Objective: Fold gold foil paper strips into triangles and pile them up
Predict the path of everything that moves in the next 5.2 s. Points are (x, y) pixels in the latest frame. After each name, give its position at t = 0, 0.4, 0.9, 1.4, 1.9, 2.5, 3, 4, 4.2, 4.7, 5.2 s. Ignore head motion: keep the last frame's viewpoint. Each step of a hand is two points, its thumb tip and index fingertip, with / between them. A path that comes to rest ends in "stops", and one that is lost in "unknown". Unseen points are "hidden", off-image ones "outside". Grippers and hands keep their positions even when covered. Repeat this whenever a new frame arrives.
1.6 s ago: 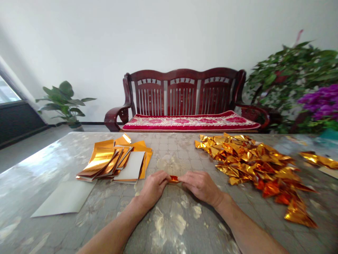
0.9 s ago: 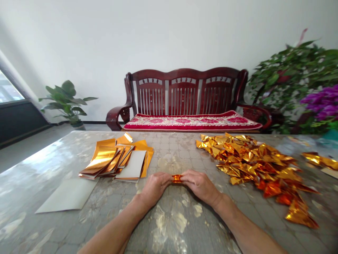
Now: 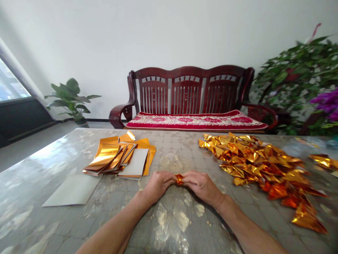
folded gold foil ingot: (179, 179) (179, 179) (179, 176) (178, 175) (178, 174) (178, 174) (178, 173) (179, 172) (179, 172) (179, 170) (174, 168)
left hand: (177, 181)/(181, 183) (177, 180)/(181, 183) (174, 176)/(175, 179) (173, 173)/(176, 174) (175, 172)/(175, 170) (178, 169)/(172, 170) (177, 169)/(169, 169) (178, 170)/(168, 172) (178, 170)/(168, 173) (176, 169)/(170, 164) (173, 166)/(166, 162)
right hand: (183, 182)/(178, 183) (182, 182)/(177, 183) (184, 176)/(183, 182) (184, 176)/(184, 179) (182, 171)/(184, 164) (182, 170)/(183, 164) (182, 169)/(185, 166) (184, 169)/(186, 165) (184, 169)/(186, 165) (186, 165)/(183, 164) (189, 166)/(184, 163)

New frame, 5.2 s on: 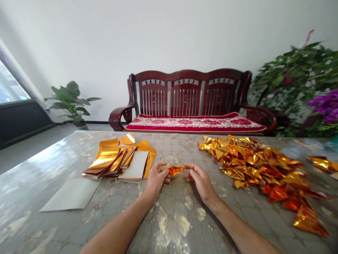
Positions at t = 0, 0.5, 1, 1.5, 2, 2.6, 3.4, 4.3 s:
folded gold foil ingot: (175, 171) (175, 171) (179, 176) (179, 175) (178, 175) (180, 176) (179, 177) (178, 174)
left hand: (173, 169)/(166, 165) (173, 169)/(166, 167) (176, 176)/(173, 168) (178, 171)/(172, 166) (179, 174)/(175, 174) (179, 172)/(175, 176) (176, 175)/(173, 178) (173, 172)/(169, 171)
right hand: (189, 169)/(185, 166) (189, 167)/(185, 166) (184, 172)/(181, 174) (182, 170)/(183, 174) (181, 170)/(183, 174) (182, 170)/(184, 175) (181, 174)/(184, 172) (189, 169)/(185, 170)

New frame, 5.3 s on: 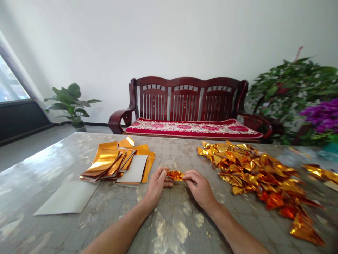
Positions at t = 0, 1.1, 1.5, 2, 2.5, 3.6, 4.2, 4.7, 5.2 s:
folded gold foil ingot: (175, 176) (230, 163) hidden hidden hidden hidden hidden hidden hidden
left hand: (169, 169)/(169, 170) (170, 179)/(171, 177) stops
right hand: (188, 179)/(183, 180) (233, 162)/(229, 160) (256, 164)/(253, 162) (246, 167)/(237, 160) (224, 169)/(215, 168) (259, 169)/(249, 163) (201, 180)/(193, 182) stops

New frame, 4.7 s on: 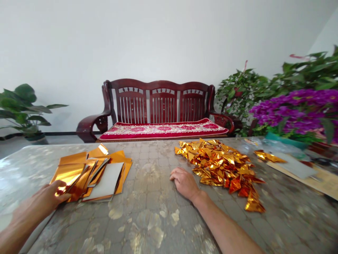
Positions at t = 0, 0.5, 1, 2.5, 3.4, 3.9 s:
gold foil sheet with white back: (63, 178) (62, 182) (34, 186) (157, 181) (155, 174) (155, 176)
right hand: (177, 178)/(170, 181) (176, 176)/(170, 180) (175, 176)/(169, 179) (172, 175)/(167, 176) (167, 182)/(168, 186) (168, 179)/(170, 184)

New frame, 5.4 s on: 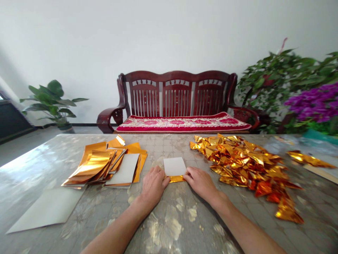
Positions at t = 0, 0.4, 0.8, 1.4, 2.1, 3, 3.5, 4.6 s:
gold foil sheet with white back: (175, 170) (175, 170) (174, 169) (174, 170) (167, 178) (170, 180) (173, 169) (172, 171)
left hand: (168, 177)/(164, 182) (169, 177)/(172, 171) (174, 186)/(176, 188) (170, 189)/(175, 189) (175, 202)/(179, 201) (169, 173)/(171, 174) (170, 179)/(171, 179) (166, 175)/(163, 181)
right hand: (185, 175)/(187, 178) (186, 175)/(186, 175) (183, 175)/(183, 177) (184, 175)/(186, 173) (185, 172)/(187, 174) (176, 180)/(176, 175) (183, 176)/(181, 178) (181, 174)/(180, 177)

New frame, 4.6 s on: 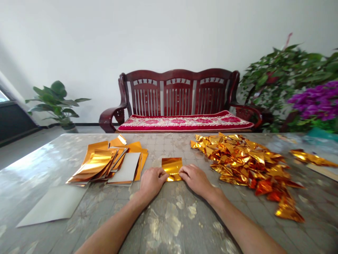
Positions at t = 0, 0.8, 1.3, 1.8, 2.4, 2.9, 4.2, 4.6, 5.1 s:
gold foil sheet with white back: (172, 169) (172, 169) (172, 172) (167, 175) (170, 178) (174, 172) stops
left hand: (167, 174)/(163, 180) (170, 178)/(172, 180) (173, 191)/(174, 192) (176, 196)/(177, 197) (173, 182)/(178, 181) (164, 172)/(167, 173) (168, 176)/(170, 179) (168, 174)/(169, 176) (168, 175)/(167, 171)
right hand: (181, 173)/(180, 176) (181, 173)/(182, 173) (181, 176)/(183, 169) (189, 166)/(190, 172) (180, 178)/(182, 179) (184, 171)/(182, 171) (180, 177)/(180, 180) (181, 175)/(181, 177) (182, 175)/(181, 174)

